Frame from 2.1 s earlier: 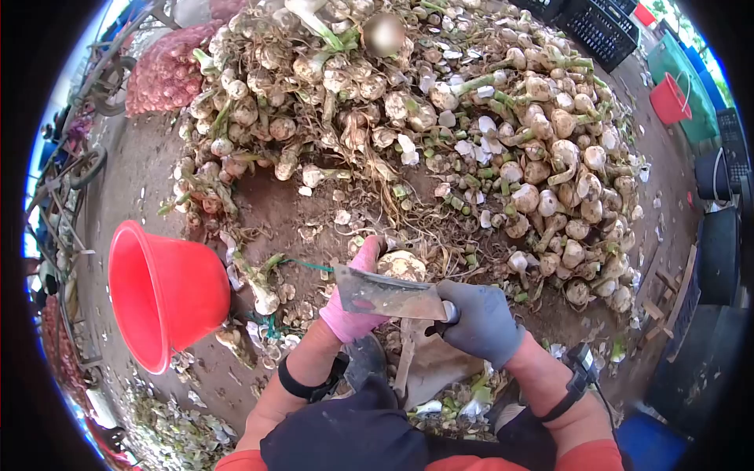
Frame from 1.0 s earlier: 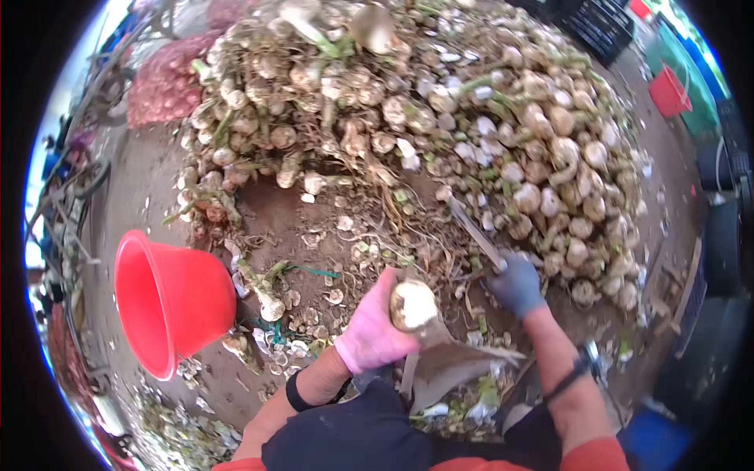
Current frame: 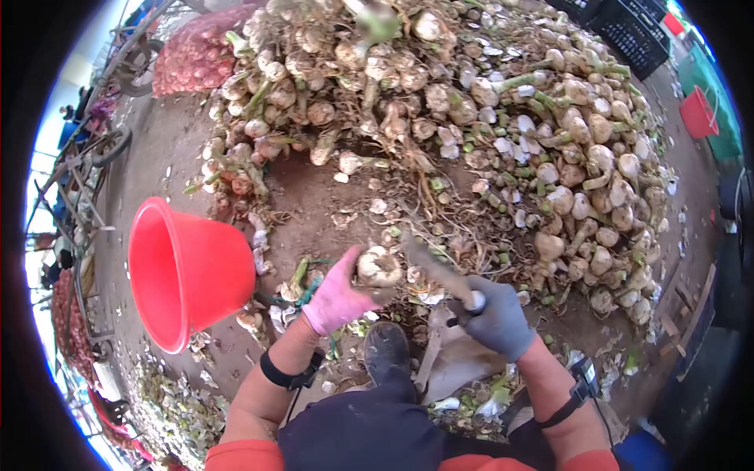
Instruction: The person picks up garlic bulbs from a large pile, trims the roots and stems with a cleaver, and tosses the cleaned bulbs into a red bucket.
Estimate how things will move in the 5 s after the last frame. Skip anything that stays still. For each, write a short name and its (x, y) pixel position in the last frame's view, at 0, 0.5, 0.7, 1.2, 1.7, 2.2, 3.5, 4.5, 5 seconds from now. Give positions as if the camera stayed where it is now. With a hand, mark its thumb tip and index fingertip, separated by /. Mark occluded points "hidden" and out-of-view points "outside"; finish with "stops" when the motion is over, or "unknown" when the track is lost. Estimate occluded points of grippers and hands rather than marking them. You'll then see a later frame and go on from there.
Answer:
steel cleaver: (438, 268) (419, 312) (430, 327) (487, 265) (466, 259) (498, 237) (457, 249) (420, 314) (497, 241)
large garlic bulb with stem: (378, 267) (436, 274) (442, 288) (423, 259) (396, 249) (649, 258) hidden hidden hidden
small garlic bulb with green stem: (291, 290) (291, 290) (291, 290) (291, 290) (291, 290) (291, 290) (437, 250) (437, 281) (605, 218)
left hand: (392, 298)/(376, 247) (437, 269)/(445, 257) (444, 283)/(449, 272) (457, 284)/(424, 241) (414, 268)/(431, 259) (344, 254)/(322, 230) (416, 269)/(412, 246) (447, 294)/(443, 271) (432, 289)/(423, 222)
right hand: (455, 305)/(459, 293) (460, 319)/(468, 305) (463, 313)/(469, 302) (485, 296)/(488, 285) (478, 293)/(481, 286) (476, 293)/(480, 290) (463, 296)/(467, 280) (463, 308)/(469, 299) (484, 294)/(487, 295)

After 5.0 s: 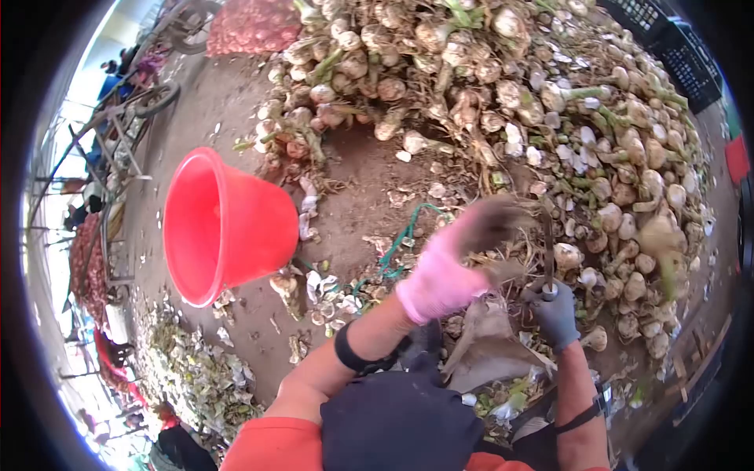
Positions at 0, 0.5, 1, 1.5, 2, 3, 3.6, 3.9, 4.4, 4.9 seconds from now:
steel cleaver: (548, 245) (537, 243) (448, 295) (467, 310) (546, 251) (566, 238) (579, 223) (569, 226) (577, 226) (569, 228)
dirty garlic bulb with stem: (284, 284) (293, 271) (479, 263) (496, 272) (491, 274) (528, 182) hidden hidden hidden hidden
tangled bunch of garlic: hidden hidden hidden hidden hidden (491, 120) (491, 120) (497, 112) (443, 211) hidden
left hand: (496, 279)/(496, 211) (313, 274)/(287, 263) (482, 308)/(478, 240) (493, 302)/(495, 250) (499, 308)/(496, 259) (541, 222)/(537, 198) (546, 98)/(541, 61) (539, 105)/(525, 83) (488, 200)/(480, 178) (566, 115)/(568, 97)
right hand: (527, 295)/(529, 297) (518, 296)/(520, 293) (495, 320)/(500, 306) (497, 308)/(511, 304) (547, 276)/(555, 264) (540, 272)/(542, 271) (543, 251)/(546, 254) (536, 254)/(539, 255) (543, 258)/(546, 258) (541, 258)/(546, 258)

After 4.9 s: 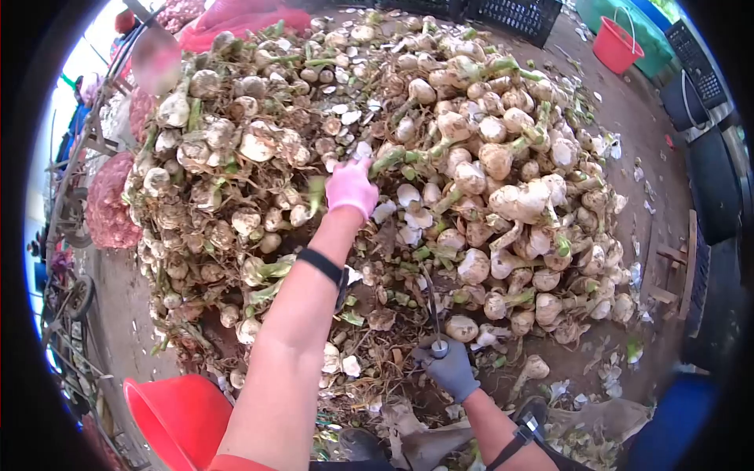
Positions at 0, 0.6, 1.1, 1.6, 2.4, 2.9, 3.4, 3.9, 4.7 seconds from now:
steel cleaver: (432, 306) (322, 370) (394, 346) (330, 379) (326, 440) (405, 327) (385, 330) (334, 387) (347, 379)
garlic bulb with long green stalk: (360, 168) (281, 363) (311, 391) (317, 400) (321, 413) (358, 347) (603, 192) hidden hidden
large rooty garlic bulb: hidden (246, 337) (246, 337) (246, 337) (246, 337) (246, 337) (251, 339) (286, 437) (281, 420)
left hand: (371, 191)/(367, 165) (326, 386)/(318, 361) (320, 401)/(305, 387) (335, 429)/(310, 373) (302, 414)/(327, 403) (370, 396)/(340, 348) (278, 336)/(247, 322) (323, 435)/(299, 401) (326, 428)/(292, 374)
right hand: (414, 354)/(421, 349) (354, 400)/(353, 381) (387, 382)/(393, 373) (369, 408)/(367, 394) (368, 417)/(378, 408) (394, 383)/(395, 376) (379, 386)/(386, 385) (353, 415)/(358, 406) (373, 414)/(375, 405)

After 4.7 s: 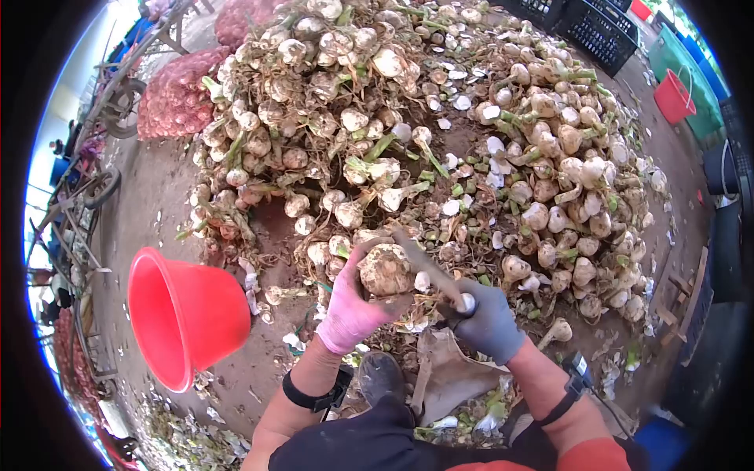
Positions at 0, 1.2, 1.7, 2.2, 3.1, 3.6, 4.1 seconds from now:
steel cleaver: (429, 268) (476, 241) (475, 260) (442, 263) (392, 288) (387, 331) hidden
large rooty garlic bulb: (386, 270) (606, 175) hidden hidden hidden hidden hidden
garlic bulb with thick stem: hidden hidden (387, 254) (388, 284) (407, 273) (405, 287) (507, 231)
left hand: (415, 300)/(391, 241) (450, 251)/(436, 203) (398, 260)/(387, 236) (398, 300)/(395, 277) (420, 306)/(422, 262) (415, 306)/(404, 263) (493, 289)/(472, 220)
right hand: (444, 311)/(448, 302) (455, 292)/(459, 290) (450, 295)/(457, 290) (462, 293)/(460, 279) (438, 317)/(439, 299) (430, 320)/(439, 311) (472, 295)/(470, 293)

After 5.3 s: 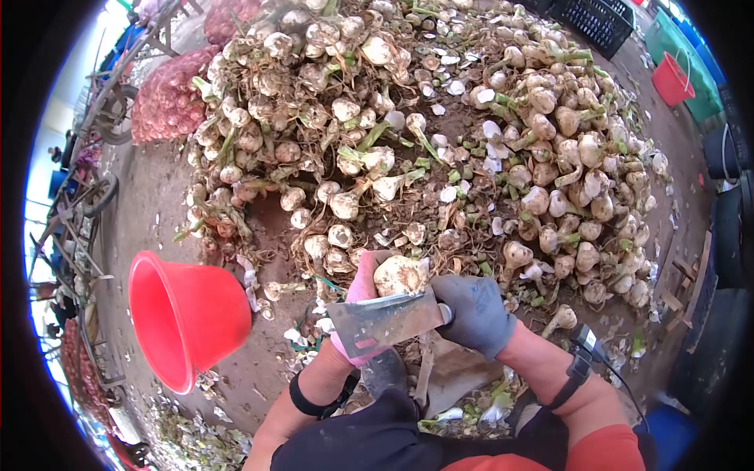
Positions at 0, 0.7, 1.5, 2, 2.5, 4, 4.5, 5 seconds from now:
steel cleaver: (386, 321) (449, 236) (477, 246) (477, 224) (473, 225) (449, 232) (439, 235) (441, 234)
large garlic bulb with green stem: (399, 278) (403, 288) (363, 266) (639, 157) hidden hidden hidden hidden
tiny garlic bulb with thin stem: hidden hidden hidden (382, 273) (300, 264) (175, 339) stops
small pale garlic bulb: hidden (315, 246) (315, 246) (315, 246) (315, 246) (255, 260) (309, 254) (170, 321)
left hand: (428, 317)/(399, 258) (432, 316)/(409, 263) (369, 273)/(383, 259) (386, 264)/(380, 249) (293, 280)/(292, 259) (221, 265)/(264, 253) (256, 251)/(295, 245) (335, 266)/(324, 239)
right hand: (424, 305)/(438, 296) (465, 272)/(469, 261) (456, 286)/(462, 279) (458, 284)/(460, 280) (452, 282)/(456, 280) (434, 293)/(441, 291) (426, 297)/(434, 295) (428, 293)/(436, 289)

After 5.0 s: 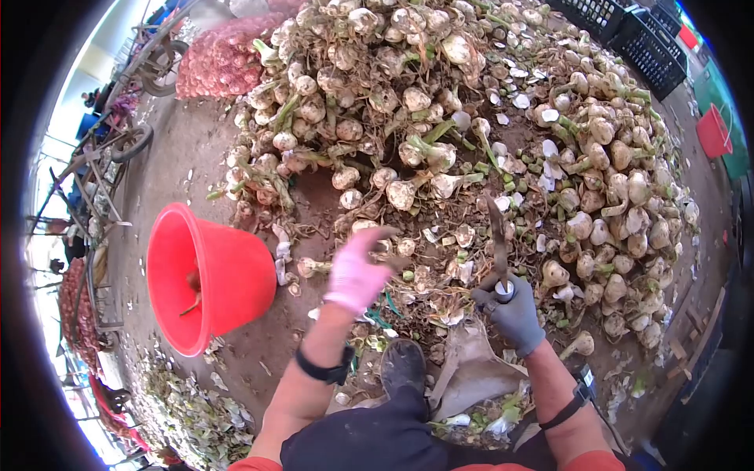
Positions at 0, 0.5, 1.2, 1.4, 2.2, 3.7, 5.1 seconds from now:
steel cleaver: (497, 240) (510, 238) (508, 241) (503, 240) (413, 307) (505, 265) (493, 255)
small garlic bulb: (364, 228) (359, 236) (362, 235) (385, 247) (443, 280) (409, 277) hidden
left hand: (389, 254)/(382, 224) (366, 248)/(358, 225) (371, 245)/(338, 228) (396, 256)/(372, 237) (460, 314)/(444, 263) (405, 266)/(421, 263) (456, 312)/(438, 278)
right hand: (474, 296)/(482, 293) (479, 293)/(486, 291) (478, 294)/(486, 292) (474, 295)/(481, 294) (468, 330)/(468, 313) (493, 298)/(497, 290) (502, 288)/(506, 273)

